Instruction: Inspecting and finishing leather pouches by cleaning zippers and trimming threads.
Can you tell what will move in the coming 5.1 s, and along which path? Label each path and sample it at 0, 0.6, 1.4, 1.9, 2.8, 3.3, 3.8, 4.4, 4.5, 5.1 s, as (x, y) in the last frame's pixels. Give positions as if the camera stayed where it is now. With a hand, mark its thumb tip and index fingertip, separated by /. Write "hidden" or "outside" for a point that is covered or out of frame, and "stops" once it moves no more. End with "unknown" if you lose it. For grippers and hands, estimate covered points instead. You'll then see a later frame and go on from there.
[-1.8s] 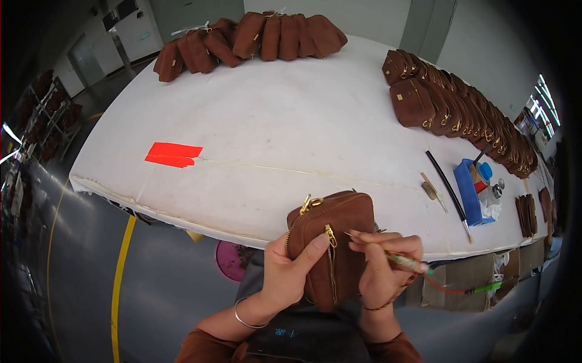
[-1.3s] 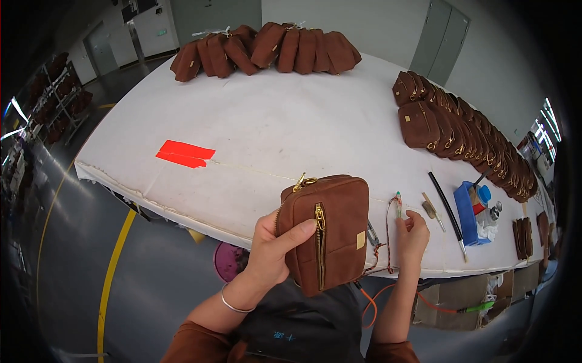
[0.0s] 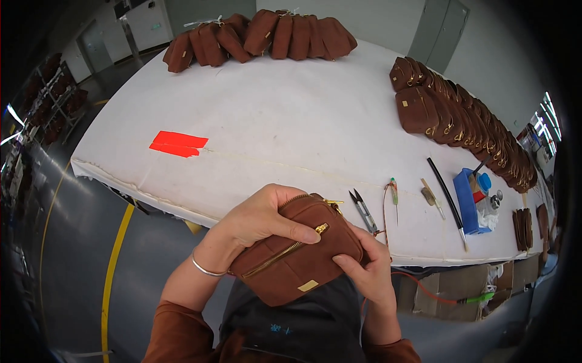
green-capped awl on a cord: (396, 197) (396, 197) (417, 185) (371, 204) (368, 220) (368, 226) (365, 236) (361, 249) (368, 248) (368, 240)
left hand: (318, 238)/(325, 217) (315, 231)/(320, 219) (320, 232)/(324, 222) (321, 232)/(329, 221) (322, 229)/(330, 220) (322, 223)/(328, 219) stops
right hand: (331, 258)/(342, 220) (326, 260)/(333, 227) (407, 202)/(407, 195) (347, 216)/(354, 208) (341, 226)/(349, 220) (341, 228)/(352, 224) (337, 229)/(348, 229) (336, 231)/(347, 232) (341, 233)/(353, 233) (337, 228)/(349, 228)

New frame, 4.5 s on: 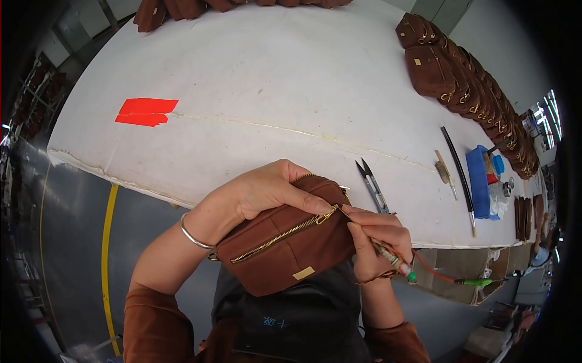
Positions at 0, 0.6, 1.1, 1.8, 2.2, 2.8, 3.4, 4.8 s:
brown zippered pouch: (287, 239) (286, 237) (287, 239) (296, 235) (289, 169) (276, 188) (277, 193) (267, 194)
green-capped awl on a cord: (388, 255) (388, 243) (376, 242) (402, 164) stops
left hand: (328, 210)/(334, 199) (326, 209)/(332, 199) (333, 197)/(333, 189) (332, 182)/(336, 177) (251, 117)/(263, 110) (303, 244)/(302, 204) (303, 245)/(300, 206) (309, 206)/(295, 173)
right hand: (349, 222)/(366, 225) (345, 216)/(360, 216) (349, 202)/(357, 207) (406, 178)/(410, 175) (387, 203)/(394, 190) (348, 214)/(361, 177) (344, 211)/(355, 176) (410, 188)/(415, 173)

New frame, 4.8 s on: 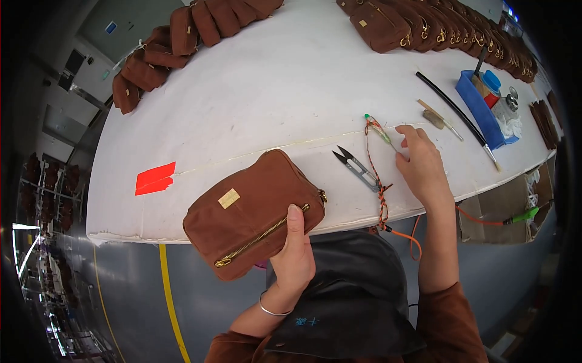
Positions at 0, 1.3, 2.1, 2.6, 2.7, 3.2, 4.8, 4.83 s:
brown zippered pouch: (254, 214) (252, 216) (254, 214) (260, 204) (272, 202) (269, 185) (266, 166) (265, 166)
green-capped awl on a cord: (383, 133) (370, 195) (348, 244) (399, 129) stops
left hand: (292, 212)/(273, 188) (296, 214)/(290, 196) (298, 212)/(296, 195) (269, 213)/(272, 185) (254, 209)/(268, 180) (234, 195)/(270, 176) (231, 166)/(251, 151) (231, 166)/(249, 150)
right hand: (401, 153)/(401, 136) (326, 209)/(328, 198) (322, 213)/(323, 210) (399, 153)/(407, 125) (357, 166)/(355, 133) (321, 171)/(318, 133) (329, 163)/(322, 136) (328, 162)/(322, 135)

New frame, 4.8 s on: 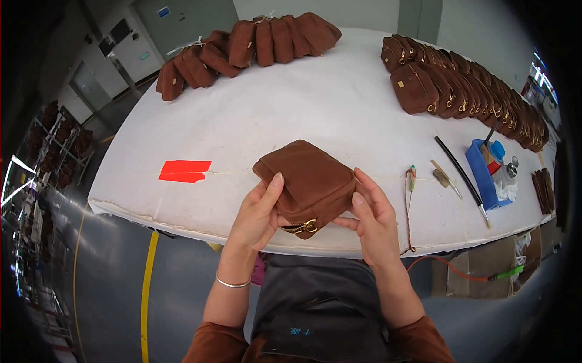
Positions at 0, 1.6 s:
left hand: (281, 177)/(293, 170) (240, 168)/(261, 159)
right hand: (357, 194)/(354, 172) (360, 232)/(350, 182)

